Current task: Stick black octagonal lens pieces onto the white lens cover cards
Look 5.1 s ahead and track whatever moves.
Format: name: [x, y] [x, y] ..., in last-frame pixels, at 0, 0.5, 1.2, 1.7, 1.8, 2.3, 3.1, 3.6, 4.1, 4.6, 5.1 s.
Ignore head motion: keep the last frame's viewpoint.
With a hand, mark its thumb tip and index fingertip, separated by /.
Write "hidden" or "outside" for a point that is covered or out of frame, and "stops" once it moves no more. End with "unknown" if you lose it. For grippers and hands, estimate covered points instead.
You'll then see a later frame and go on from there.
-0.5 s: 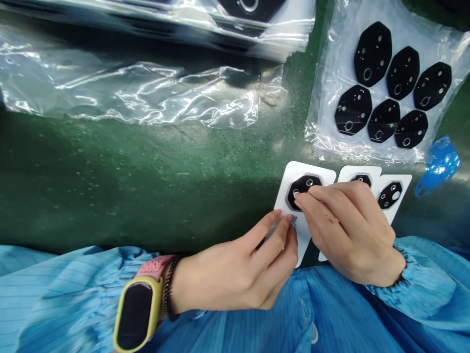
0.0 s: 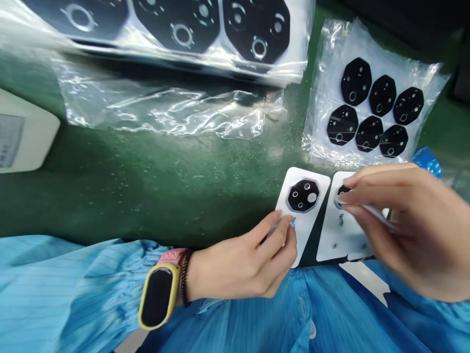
white cleaning swab: [371, 212] hidden hidden hidden hidden [320, 213] [317, 212] [307, 213] [302, 205] [302, 204] [348, 222]
left hand: [286, 261]/[294, 237] [283, 270]/[281, 252] [280, 269]/[276, 253] [279, 270]/[276, 252] [280, 270]/[282, 249] [284, 263]/[294, 238] stops

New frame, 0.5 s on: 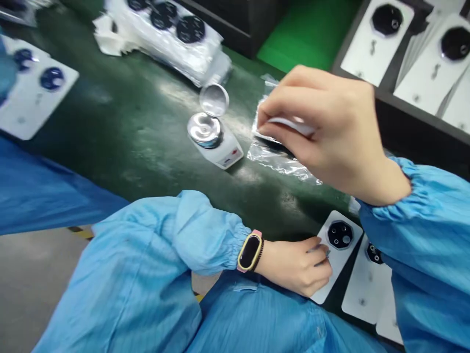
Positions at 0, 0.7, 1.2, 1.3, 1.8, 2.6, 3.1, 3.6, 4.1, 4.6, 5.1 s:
white cleaning swab: [288, 124] [222, 123] [233, 127] [274, 140] [354, 242] [352, 241] [344, 241] [340, 235] [340, 234] [375, 254] [349, 252]
left hand: [323, 273]/[318, 266] [319, 274]/[312, 269] [319, 273]/[313, 266] [320, 273]/[319, 264] [321, 272]/[329, 261] stops
right hand: [254, 118]/[254, 128] [205, 125]/[210, 130] [212, 127]/[218, 130] [256, 137]/[258, 143] [344, 231]/[341, 231] [346, 233]/[337, 230] [342, 234]/[334, 229] [348, 239]/[335, 231] [349, 239]/[336, 231] [362, 241]/[354, 239] [349, 244]/[340, 239]

